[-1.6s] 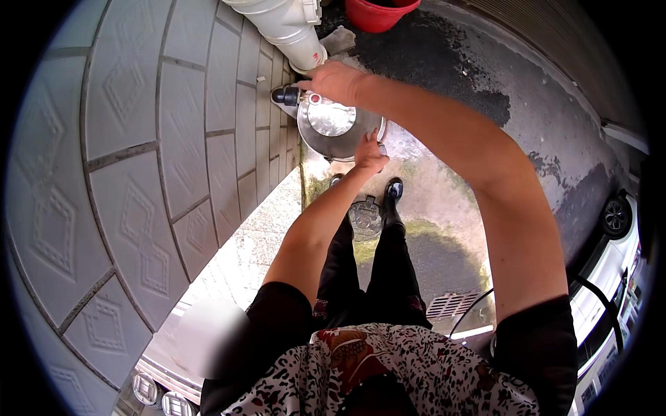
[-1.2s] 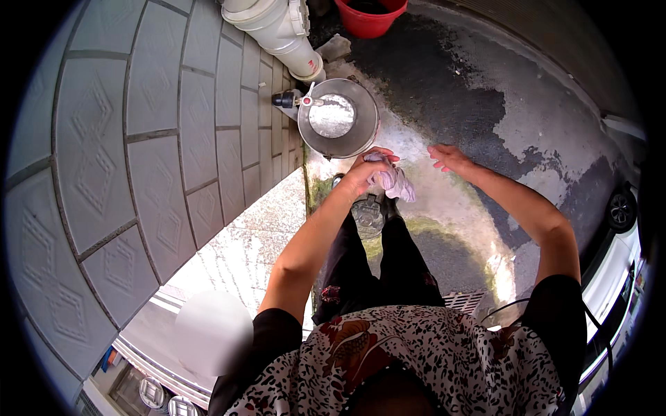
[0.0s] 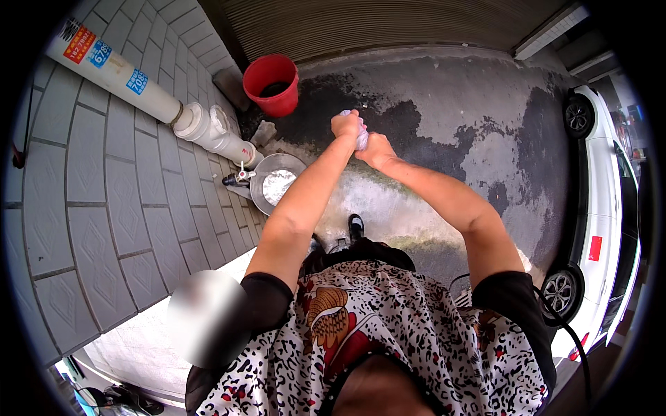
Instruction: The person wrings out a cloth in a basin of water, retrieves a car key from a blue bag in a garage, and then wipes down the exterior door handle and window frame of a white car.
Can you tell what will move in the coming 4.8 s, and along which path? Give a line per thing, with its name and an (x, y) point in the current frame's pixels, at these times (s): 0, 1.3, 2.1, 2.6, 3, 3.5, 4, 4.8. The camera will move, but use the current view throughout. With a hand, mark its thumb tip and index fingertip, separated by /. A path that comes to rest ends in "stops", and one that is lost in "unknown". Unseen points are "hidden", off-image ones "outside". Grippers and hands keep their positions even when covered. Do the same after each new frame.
pink cloth: (361, 135) (326, 158) (311, 148) (318, 165) (325, 182) (314, 192) (281, 208) (294, 187)
left hand: (359, 109)/(360, 115) (296, 139)/(302, 137) (295, 129)/(306, 135) (270, 154)/(295, 172) (289, 178)/(302, 180) (271, 180)/(268, 185) (258, 200)/(254, 195) (293, 211)/(283, 212)
right hand: (360, 154)/(370, 144) (369, 158)/(370, 151) (324, 181)/(323, 162) (321, 170)/(319, 171) (336, 169)/(335, 176) (340, 188)/(343, 189) (298, 206)/(298, 203) (321, 214)/(317, 213)

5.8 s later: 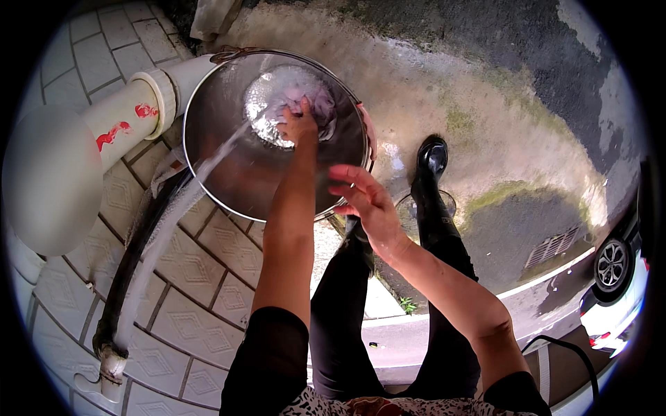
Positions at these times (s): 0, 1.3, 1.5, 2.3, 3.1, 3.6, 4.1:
pink cloth: (312, 106) (340, 144) (293, 156) (306, 109) (344, 184) (335, 183) (306, 165)
left hand: (299, 102)/(284, 114) (332, 141)/(337, 148) (264, 128)/(266, 130) (277, 101)/(262, 106) (306, 169)/(315, 190) (278, 181)/(285, 189) (290, 271)/(289, 266)
right hand: (343, 189)/(333, 172) (326, 134)/(311, 135) (313, 128)/(297, 129) (327, 124)/(329, 124) (332, 147)/(310, 160) (331, 178)/(327, 172) (295, 152)/(324, 159)

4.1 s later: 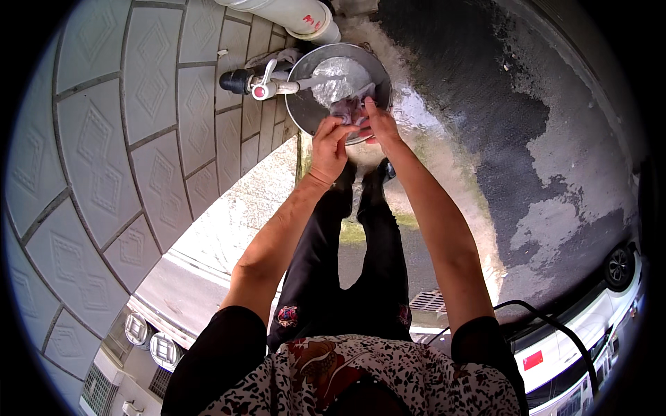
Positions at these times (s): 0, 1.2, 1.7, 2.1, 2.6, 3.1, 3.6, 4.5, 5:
pink cloth: (352, 110) (350, 98) (350, 98) (350, 98) (343, 90) (387, 172) (385, 207) (377, 175) (370, 125)
left hand: (346, 133)/(359, 126) (411, 164)/(375, 145) (412, 177)/(389, 176) (421, 137)/(409, 137) (414, 124)/(406, 123) (368, 142)/(377, 124) (396, 130)/(396, 135) (367, 180)/(373, 178) (373, 140)/(364, 146)
right hand: (369, 99)/(369, 112) (407, 91)/(405, 86) (385, 111)/(373, 107) (366, 91)/(350, 91) (369, 75)/(358, 78) (402, 127)/(386, 132) (359, 141)/(359, 159) (375, 159)/(380, 166) (359, 66)/(362, 69)

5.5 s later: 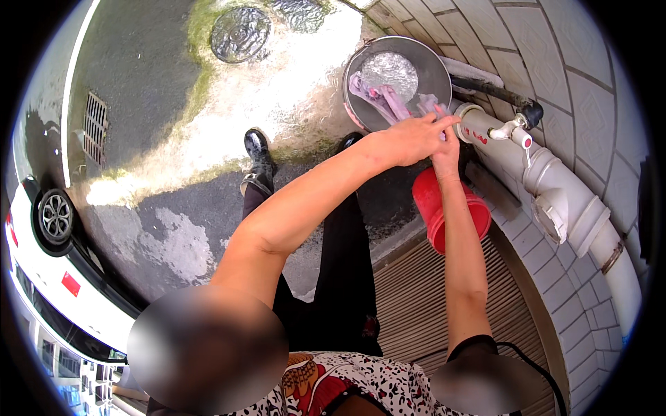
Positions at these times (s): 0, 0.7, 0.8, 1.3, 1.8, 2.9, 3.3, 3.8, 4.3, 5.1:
pink cloth: (393, 104) (383, 120) (381, 127) (391, 90) (386, 88) (383, 139) (317, 124) (279, 140) (278, 147) (241, 147)
steel bucket: (398, 86) (398, 86) (398, 86) (398, 86) (398, 86) (398, 86) (398, 86) (398, 86) (403, 90) (370, 52)
left hand: (421, 146)/(442, 145) (376, 128)/(382, 116) (370, 129)/(370, 122) (398, 145)/(402, 124) (346, 151)/(349, 144) (358, 127)/(360, 110) (330, 148)/(321, 124) (295, 150)/(281, 134) (290, 166)/(283, 154) (264, 164)/(257, 152)
right hand: (425, 133)/(436, 111) (390, 146)/(398, 135) (393, 142)/(404, 132) (413, 132)/(429, 115) (388, 105)/(391, 93) (442, 168)/(444, 161) (514, 130)/(531, 142) (510, 147)/(499, 134) (358, 116)/(360, 114) (353, 90)/(365, 88)

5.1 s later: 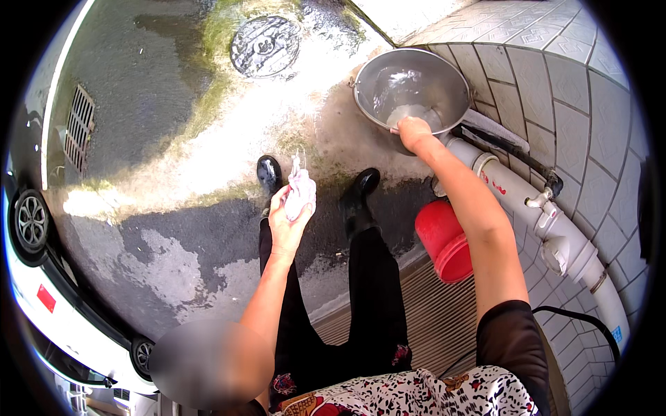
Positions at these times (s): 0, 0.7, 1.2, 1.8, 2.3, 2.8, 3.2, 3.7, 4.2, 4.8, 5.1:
pink cloth: (299, 191) (290, 192) (298, 196) (332, 199) (351, 199) (371, 208) (364, 254) (395, 305) (427, 318) outside outside
steel bucket: (412, 96) (379, 107) (410, 170) (429, 148) (426, 163) (432, 180) stops
white tap handle with red cap: (547, 217) (547, 217) (547, 217) (547, 217) (547, 217) (547, 217) (543, 208) (535, 208) (553, 235) stops
left hand: (308, 206)/(298, 192) (315, 210)/(307, 198) (316, 215)/(309, 201) (331, 216)/(321, 201) (343, 218)/(333, 199) (358, 224)/(355, 210) (352, 254)/(351, 237) (385, 293)/(370, 258) (445, 383)/(451, 353) outside/(243, 399) (197, 396)/(196, 370)
right hand: (393, 133)/(402, 131) (369, 135)/(365, 130) (389, 177)/(394, 174) (414, 202)/(416, 201) (388, 209)/(400, 198) (385, 204)/(399, 186) (525, 199)/(510, 199) (511, 182)/(510, 177) (428, 207)/(383, 228) outside outside

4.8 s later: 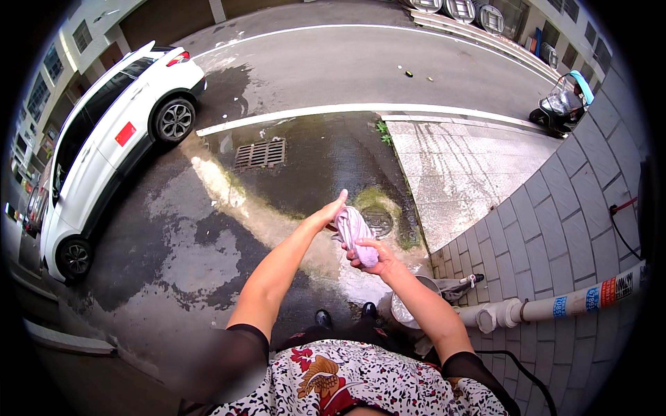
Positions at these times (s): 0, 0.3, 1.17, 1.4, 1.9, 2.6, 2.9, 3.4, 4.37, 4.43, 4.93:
pink cloth: (355, 234) (337, 218) (363, 185) (385, 185) (381, 218) (364, 195) (370, 198) (366, 207) (315, 239) (314, 242) (282, 254)
left hand: (346, 192)/(352, 217) (319, 214)/(332, 212) (361, 173)/(353, 182) (388, 170)/(374, 165) (357, 222)/(370, 202) (361, 203)/(356, 202) (369, 207)/(363, 206) (374, 214)/(367, 209) (308, 257)/(301, 244) (309, 260)/(300, 247) (269, 273)/(260, 260)
right hand: (358, 241)/(346, 237) (346, 220)/(328, 218) (365, 202)/(375, 191) (381, 192)/(380, 191) (382, 210)/(368, 222) (371, 194)/(364, 184) (376, 197)/(367, 186) (376, 199)/(371, 194) (328, 239)/(322, 226) (327, 237)/(320, 223) (286, 232)/(289, 238)

